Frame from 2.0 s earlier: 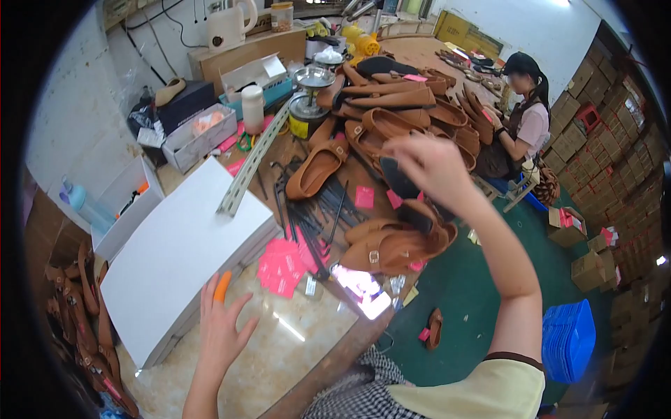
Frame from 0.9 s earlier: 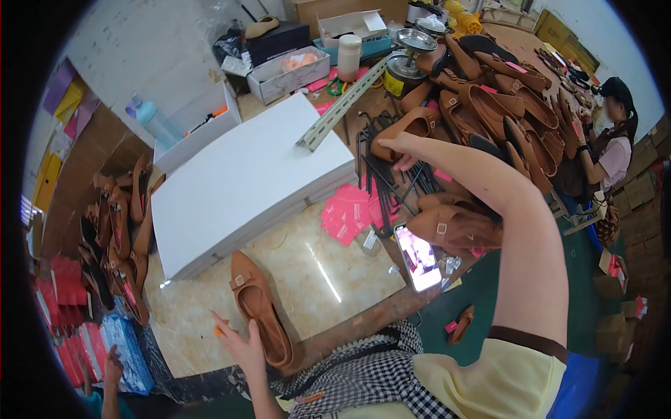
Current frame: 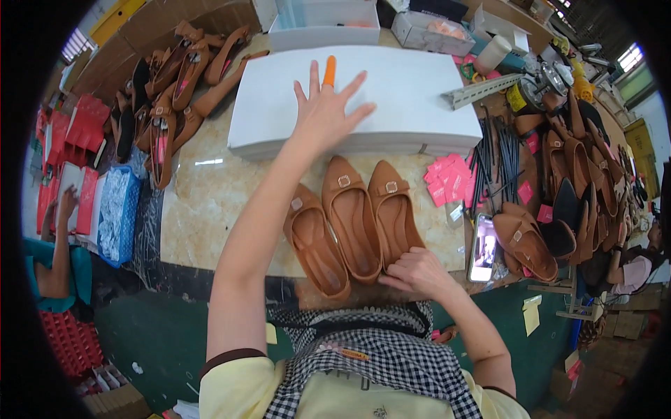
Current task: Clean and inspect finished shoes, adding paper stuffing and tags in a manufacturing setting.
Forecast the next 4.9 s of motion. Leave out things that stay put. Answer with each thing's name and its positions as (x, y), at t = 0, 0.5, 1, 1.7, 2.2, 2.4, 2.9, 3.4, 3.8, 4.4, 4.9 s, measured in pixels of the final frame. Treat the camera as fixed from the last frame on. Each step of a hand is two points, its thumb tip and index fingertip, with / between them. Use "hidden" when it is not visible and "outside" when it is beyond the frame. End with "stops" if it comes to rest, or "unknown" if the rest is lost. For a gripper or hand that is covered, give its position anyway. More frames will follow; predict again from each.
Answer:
brown buckled flat shoe: (352, 220) (352, 220) (352, 220) (352, 220) (352, 220) (352, 220) (352, 220) (352, 220) (350, 217) (364, 207) (364, 207)
brown buckled flat shoe: (396, 218) (393, 165) (393, 165) (393, 217) stops
white stuffing paper: (354, 96) (393, 208) (406, 211) (389, 204) stops
white stuffing paper: hidden hidden hidden hidden (362, 94) (357, 96) (428, 280) (362, 212) (342, 198) (347, 192) (347, 192)
white stuffing paper: hidden hidden hidden hidden hidden hidden hidden hidden hidden (372, 98) (358, 277)
left hand: (358, 117)/(352, 84) (410, 233)/(407, 225) (372, 190)/(381, 180) (420, 297)/(397, 286) (364, 132)/(364, 107) (341, 101)/(339, 79) (396, 256)/(403, 233) (373, 270)/(363, 262) (370, 281)/(361, 277) (343, 99)/(341, 78) (329, 251)/(326, 238)
right hand: (388, 284)/(404, 280) (446, 215)/(420, 199) (406, 229)/(419, 180) (392, 200)/(404, 167) (424, 225)/(443, 189) (426, 222)/(447, 183) (432, 217)/(409, 196) (368, 221)/(362, 203) (343, 205)/(350, 176) (372, 250)/(379, 221) (350, 280)/(329, 254)

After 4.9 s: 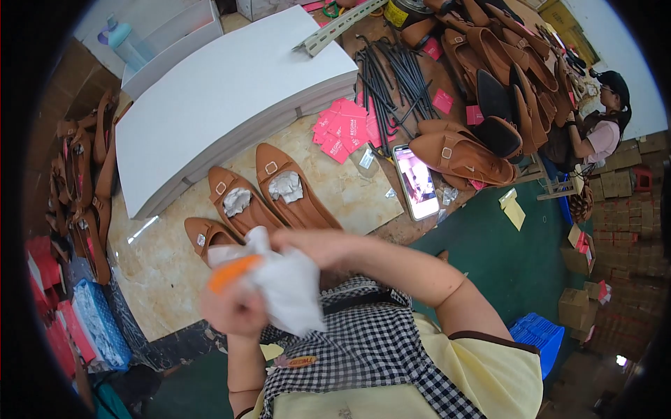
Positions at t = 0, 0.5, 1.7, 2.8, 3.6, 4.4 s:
brown buckled flat shoe: (215, 244) (217, 251) (208, 278) (203, 217) (208, 230) (186, 264)
brown buckled flat shoe: (246, 209) (246, 209) (246, 209) (246, 209) (246, 209) (256, 221)
white stuffing paper: (281, 283) (241, 275) (183, 262) (190, 194) (194, 203) hidden
black plastic shoe stick: hidden hidden (383, 78) (287, 211) (214, 218) (187, 282)
left hand: (241, 272)/(232, 261) (283, 292)/(279, 295) (189, 288)/(194, 273) (184, 253)/(207, 225) (209, 267)/(223, 234) (257, 238)/(226, 225)
right hand: (269, 292)/(245, 273) (249, 267)/(239, 261) (383, 90)/(391, 92) (282, 217)/(277, 196) (228, 243)/(222, 220) (346, 130)/(358, 105)

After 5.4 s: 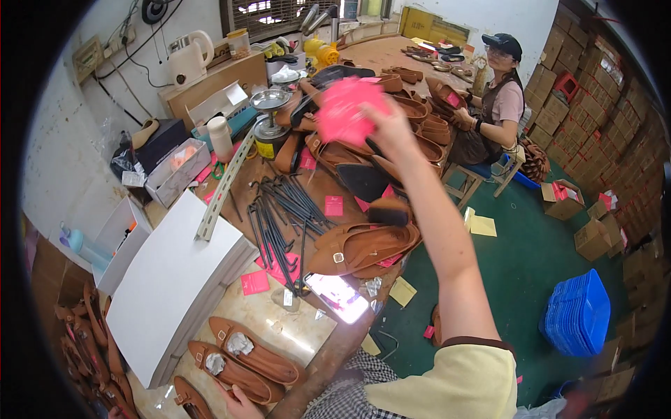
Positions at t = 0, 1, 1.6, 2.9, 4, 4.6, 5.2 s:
brown buckled flat shoe: (236, 374) (235, 374) (235, 373) (207, 375) (221, 408) stops
brown buckled flat shoe: (255, 353) (255, 353) (255, 353) (255, 353) (257, 352) (213, 370) (233, 369)
white stuffing paper: (239, 344) (239, 344) (239, 344) (239, 344) (241, 345) (198, 360) (215, 358)
white stuffing paper: (215, 363) (215, 364) (216, 363) (190, 358) (207, 388) stops
black plastic shoe stick: hidden hidden hidden (227, 370) (223, 416) stops
black plastic shoe stick: hidden hidden hidden hidden (277, 213) (224, 371) (230, 373)
bunch of pink tags: (350, 110) (452, 128) (456, 109) hidden hidden hidden hidden
left hand: (235, 386)/(217, 381) (234, 386)/(221, 383) (237, 385)/(215, 379) (204, 403)/(212, 378) (249, 370)/(230, 358) (207, 391)/(216, 371) (238, 386)/(235, 371)
right hand: (357, 115)/(361, 100) (457, 133)/(464, 129) (464, 124)/(463, 121) (242, 389)/(234, 379) (285, 231)/(296, 231) (257, 384)/(244, 373) (249, 386)/(237, 374)

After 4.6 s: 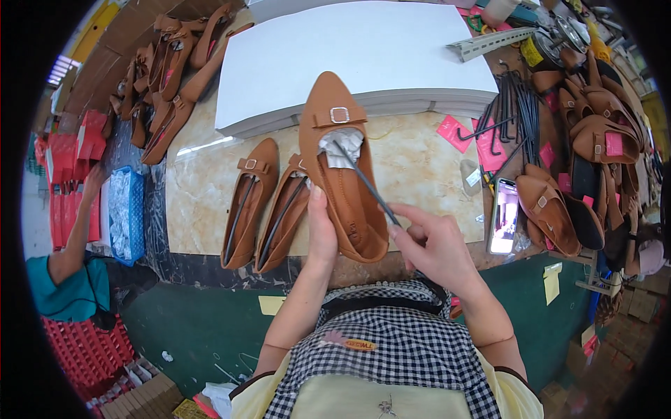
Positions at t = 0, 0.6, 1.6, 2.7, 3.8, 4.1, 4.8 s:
brown buckled flat shoe: (344, 170) (361, 186) hidden hidden hidden hidden hidden
brown flat shoe with pink tag: (605, 141) (605, 141) (605, 141) (553, 86) (299, 216) (312, 209) (312, 209)
brown flat shoe with pink tag: hidden hidden hidden hidden (587, 143) (426, 177) (394, 148)
white stuffing paper: (342, 147) (358, 159) hidden hidden hidden hidden hidden
left hand: (309, 186)/(337, 172) (350, 207)/(353, 188) outside (527, 194)/(509, 141) (293, 231)/(291, 214) (285, 190)/(265, 167) (439, 249)/(440, 239)
right hand: (395, 232)/(388, 207) (374, 223)/(373, 198) (514, 241)/(515, 227) (605, 145)/(603, 137) (582, 157)/(583, 149) (429, 187)/(430, 170) (462, 190)/(441, 181)

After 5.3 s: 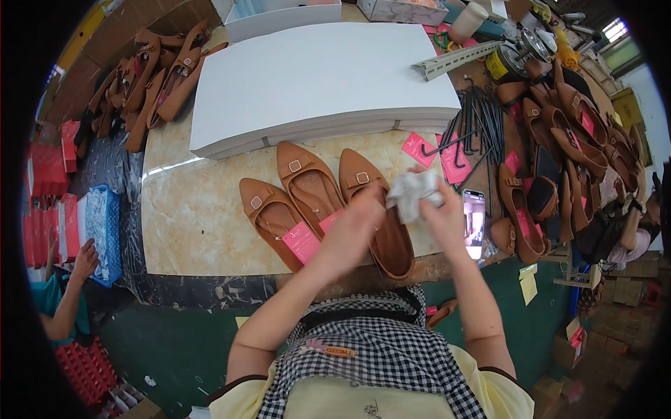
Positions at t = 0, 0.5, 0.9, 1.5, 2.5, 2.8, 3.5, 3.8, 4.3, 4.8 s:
brown flat shoe with pink tag: (281, 225) (281, 225) (281, 225) (281, 225) (281, 225) (281, 225) (281, 225) (269, 219) (281, 229) (281, 236)
white stuffing paper: (415, 193) (368, 197) hidden hidden hidden (367, 187) stops
white stuffing paper: hidden hidden hidden (385, 232) (306, 189) (309, 184) stops
white stuffing paper: hidden hidden hidden hidden hidden (309, 77) (301, 214) (295, 208) (268, 220) (264, 220)
left hand: (391, 228)/(388, 215) (405, 284)/(391, 268) (387, 209)/(367, 193) (385, 253)/(382, 233) (370, 259)/(350, 241) (325, 84)/(314, 62) (288, 208)/(271, 181) (324, 255)/(310, 240) (340, 277)/(323, 256) (226, 256)/(238, 259)
right hand: (400, 219)/(402, 173) (374, 202)/(363, 174) (386, 197)/(389, 167) (388, 218)/(376, 201) (312, 180)/(313, 152) (363, 196)/(364, 170) (325, 236)/(315, 185) (296, 212)/(281, 193) (273, 203)/(269, 187) (486, 102)/(496, 109)

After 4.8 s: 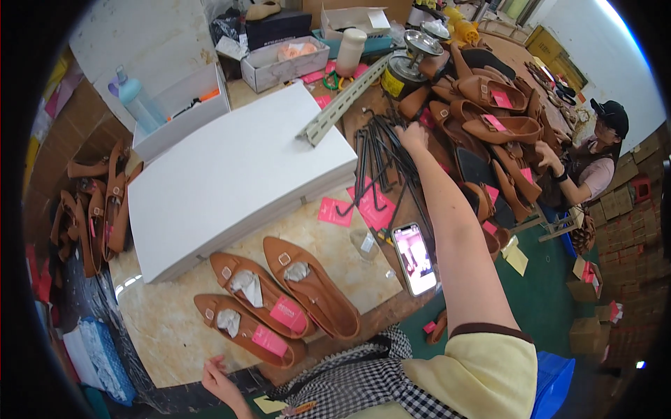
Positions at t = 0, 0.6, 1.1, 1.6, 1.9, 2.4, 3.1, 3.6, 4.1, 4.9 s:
brown flat shoe with pink tag: (248, 331) (248, 331) (249, 327) (227, 339) (224, 313) (221, 300) (225, 323) (192, 345) stops
brown flat shoe with pink tag: (262, 295) (262, 295) (262, 295) (262, 295) (262, 295) (262, 295) (262, 295) (255, 317) (235, 301) (217, 340)
white stuffing paper: (246, 286) (246, 286) (246, 286) (246, 286) (246, 286) (246, 286) (246, 286) (245, 305) (228, 286) (209, 327)
white stuffing paper: (229, 322) (229, 322) (229, 317) (206, 319) (209, 292) (206, 284) (200, 301) (181, 326) stops
black plastic shoe stick: hidden hidden hidden hidden (379, 179) (249, 295) (239, 329) (191, 357) stops
black plastic shoe stick: hidden hidden hidden hidden hidden hidden hidden (380, 244) (251, 291) (213, 356)
bunch of black plastic shoe sticks: (401, 149) (414, 111) (375, 188) (371, 180) stops
left hand: (211, 360)/(222, 359) (225, 353)/(232, 351) (246, 339)/(226, 329) (201, 357)/(234, 330) (205, 338)/(249, 314) (203, 332)/(223, 305) (204, 344)/(238, 324) (249, 325)/(242, 307) (229, 330)/(245, 304) (296, 309)/(269, 285)
right hand: (393, 126)/(406, 126) (409, 120)/(414, 121) (369, 182)/(362, 179) (376, 197)/(392, 198) (380, 190)/(383, 188) (276, 340)/(258, 318) (273, 331)/(263, 314) (384, 255)/(391, 250) (277, 331)/(268, 313) (368, 183)/(383, 192)

